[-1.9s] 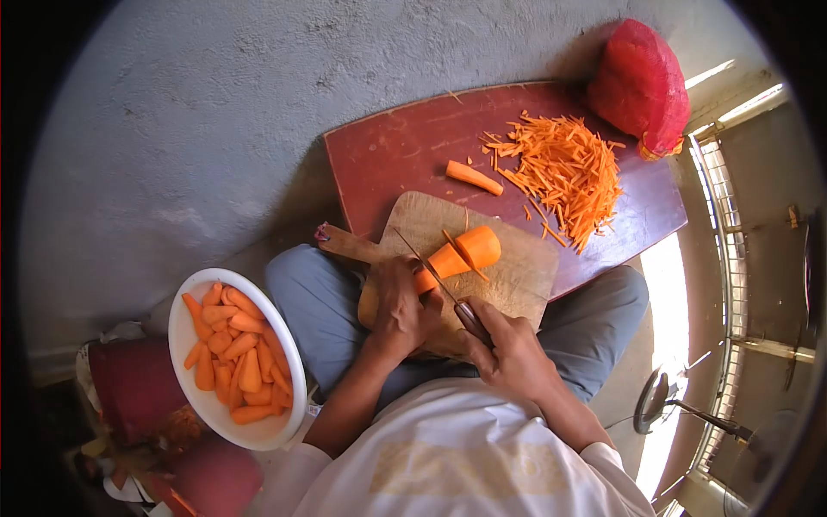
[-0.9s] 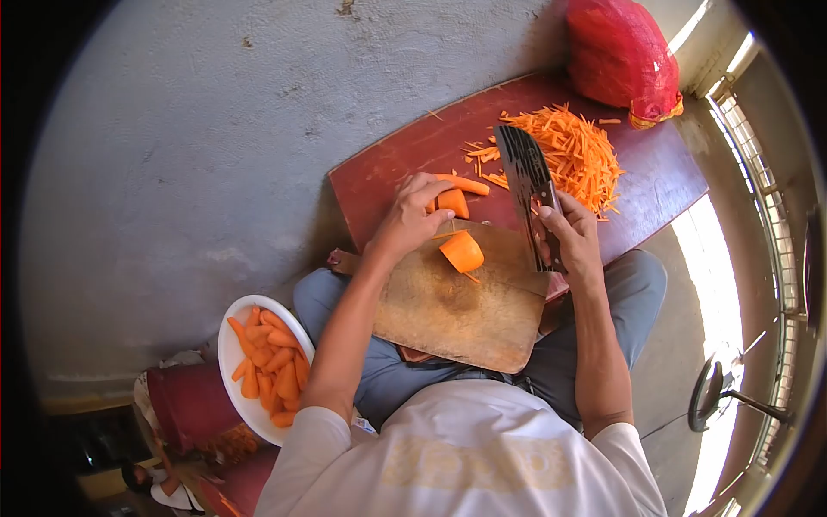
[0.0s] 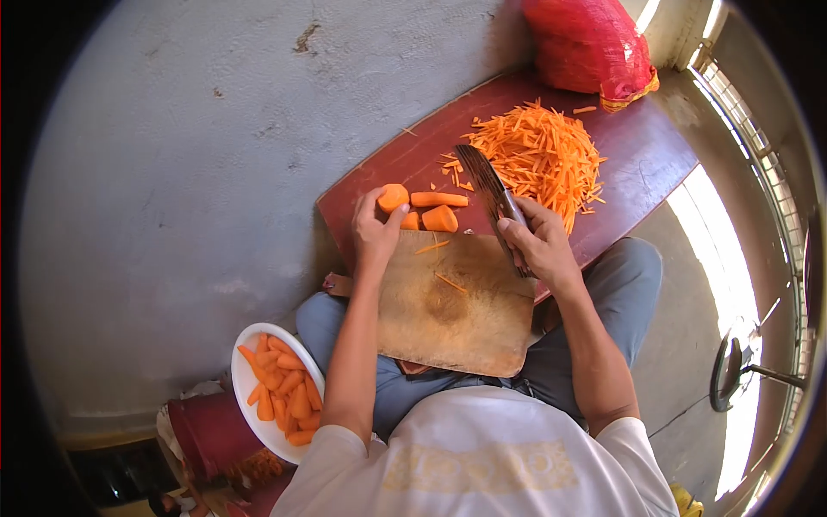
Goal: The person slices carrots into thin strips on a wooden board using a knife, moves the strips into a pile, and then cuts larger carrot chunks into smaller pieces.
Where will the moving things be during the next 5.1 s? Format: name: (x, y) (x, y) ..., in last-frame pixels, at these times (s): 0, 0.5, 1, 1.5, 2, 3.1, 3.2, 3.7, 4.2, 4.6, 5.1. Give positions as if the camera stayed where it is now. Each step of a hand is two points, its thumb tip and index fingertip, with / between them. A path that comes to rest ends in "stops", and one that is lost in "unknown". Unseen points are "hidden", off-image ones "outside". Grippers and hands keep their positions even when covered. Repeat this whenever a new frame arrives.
cleaver knife with dark handle: (494, 204) (494, 197) (573, 174) (491, 219) (550, 191) (507, 192) (505, 197) (499, 212) (502, 245) (464, 270) (461, 276)
few thin carrot strips: (443, 265) (465, 249) (517, 214) hidden hidden hidden hidden hidden hidden hidden hidden
stout tapered peeled carrot: hidden hidden hidden hidden hidden hidden hidden (269, 385) (435, 299) stops
left hand: (404, 205)/(385, 190) (504, 295)/(473, 248) (521, 213)/(520, 191) (480, 218)/(487, 198) (469, 171)/(475, 163) (313, 410)/(297, 399) (314, 414)/(297, 397) (283, 404)/(257, 384) (436, 326)/(436, 298) (433, 322)/(445, 297) (441, 326)/(432, 298)
right hand: (500, 221)/(494, 211) (504, 223)/(500, 209) (583, 195)/(577, 177) (520, 224)/(500, 222) (578, 197)/(557, 192) (524, 221)/(521, 205) (520, 226)/(517, 210) (505, 241)/(504, 218) (503, 272)/(505, 240) (482, 312)/(484, 280) (479, 314)/(479, 284)

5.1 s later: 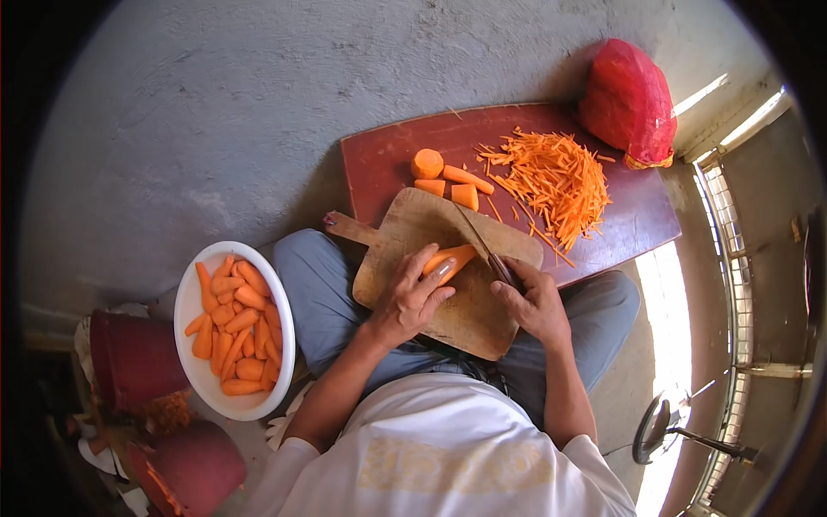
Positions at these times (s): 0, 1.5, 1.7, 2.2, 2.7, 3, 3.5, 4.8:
cleaver knife with dark handle: (486, 248) (492, 244) (496, 241) (488, 256) (481, 293) (473, 289) (489, 229) (539, 225)
stout tapered peeled carrot: (447, 262) (456, 277) (457, 275) (455, 275) (455, 275) (454, 272) (462, 268) (488, 182)
left hand: (447, 292)/(452, 260) (456, 299)/(446, 266) (453, 301)/(448, 271) (446, 296)/(444, 269) (447, 298)/(445, 269) (445, 299)/(442, 272) (461, 295)/(461, 257) (274, 252)/(266, 243)
right hand: (495, 286)/(497, 261) (506, 282)/(508, 265) (512, 278)/(515, 253) (497, 303)/(505, 267) (500, 337)/(503, 310) (484, 337)/(491, 307) (496, 274)/(499, 254) (545, 254)/(542, 240)

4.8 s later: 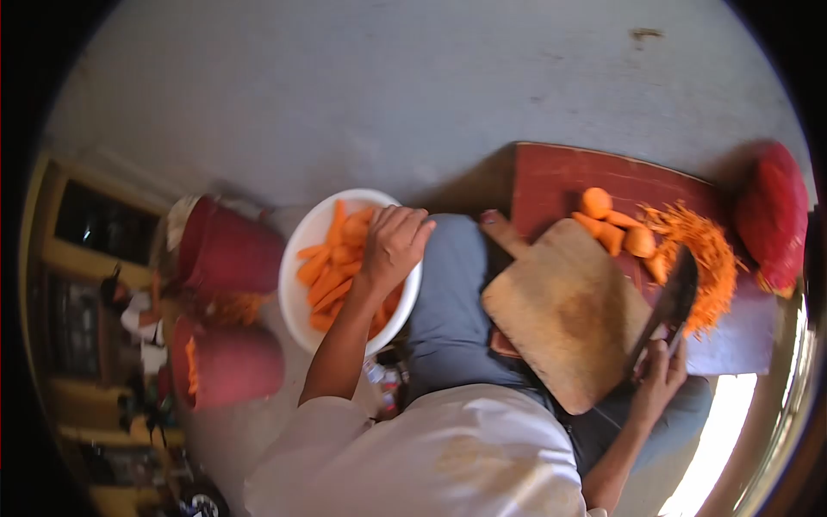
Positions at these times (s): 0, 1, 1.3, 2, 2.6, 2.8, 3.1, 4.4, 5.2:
cleaver knife with dark handle: (669, 310) (665, 308) (662, 311) (587, 353) (584, 346) (583, 348) (583, 346) (579, 315) (653, 302)
slim peeled carrot: hidden (372, 251) (556, 306) (576, 312) (578, 309) (578, 309) (579, 308) (580, 297) (595, 285)
left hand: (426, 226)/(422, 215) (380, 266)/(367, 246) (556, 320)/(566, 289) (560, 322)/(569, 303) (561, 318)/(569, 301) (561, 317)/(569, 302) (560, 318)/(571, 302) (560, 308)/(567, 292) (593, 302)/(601, 268)
right hand: (662, 340)/(665, 325) (657, 338)/(660, 321) (646, 346)/(659, 323) (573, 399)/(593, 370) (576, 395)/(594, 366) (571, 394)/(591, 364) (572, 393)/(590, 363) (577, 358)/(587, 344) (650, 332)/(650, 312)

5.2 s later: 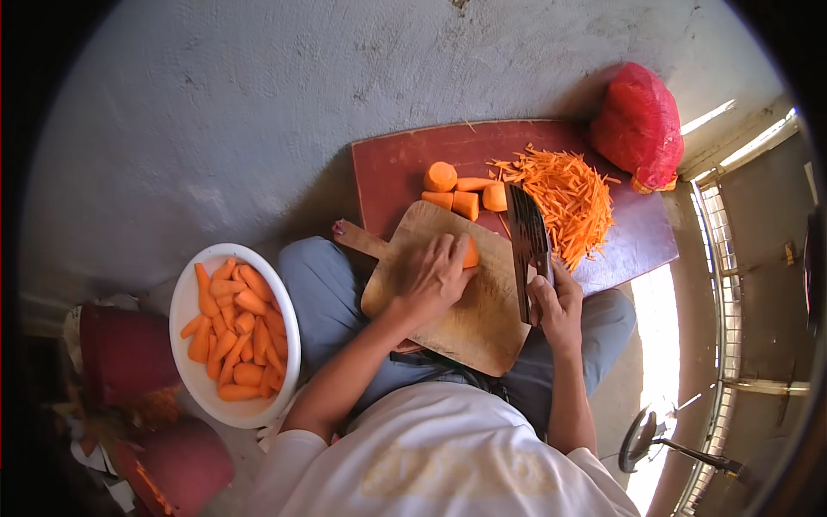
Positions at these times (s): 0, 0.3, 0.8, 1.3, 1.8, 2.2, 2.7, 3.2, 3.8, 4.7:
cleaver knife with dark handle: (530, 248) (549, 250) (543, 253) (547, 249) (544, 254) (541, 279) (493, 321) (513, 312) (479, 322) (482, 320)
slim peeled carrot: (467, 253) (510, 222) (483, 216) stops
tapered peeled carrot: hidden hidden hidden (249, 302) (224, 299) (442, 289) (470, 292) stops
left hand: (471, 270)/(466, 235) (507, 234)/(519, 199) (264, 290)/(254, 276) (252, 312)/(236, 302) (235, 305)/(213, 287) (446, 300)/(435, 274) (451, 306)/(451, 290) (452, 305)/(450, 287) (445, 309)/(446, 296) (447, 312)/(446, 299)
right hand: (538, 275)/(531, 258) (554, 279)/(547, 263) (553, 280)/(547, 262) (555, 277)/(552, 259) (548, 281)/(547, 261) (548, 321)/(543, 299) (507, 369)/(509, 344) (521, 352)/(525, 328) (491, 371)/(496, 338) (493, 367)/(498, 339)

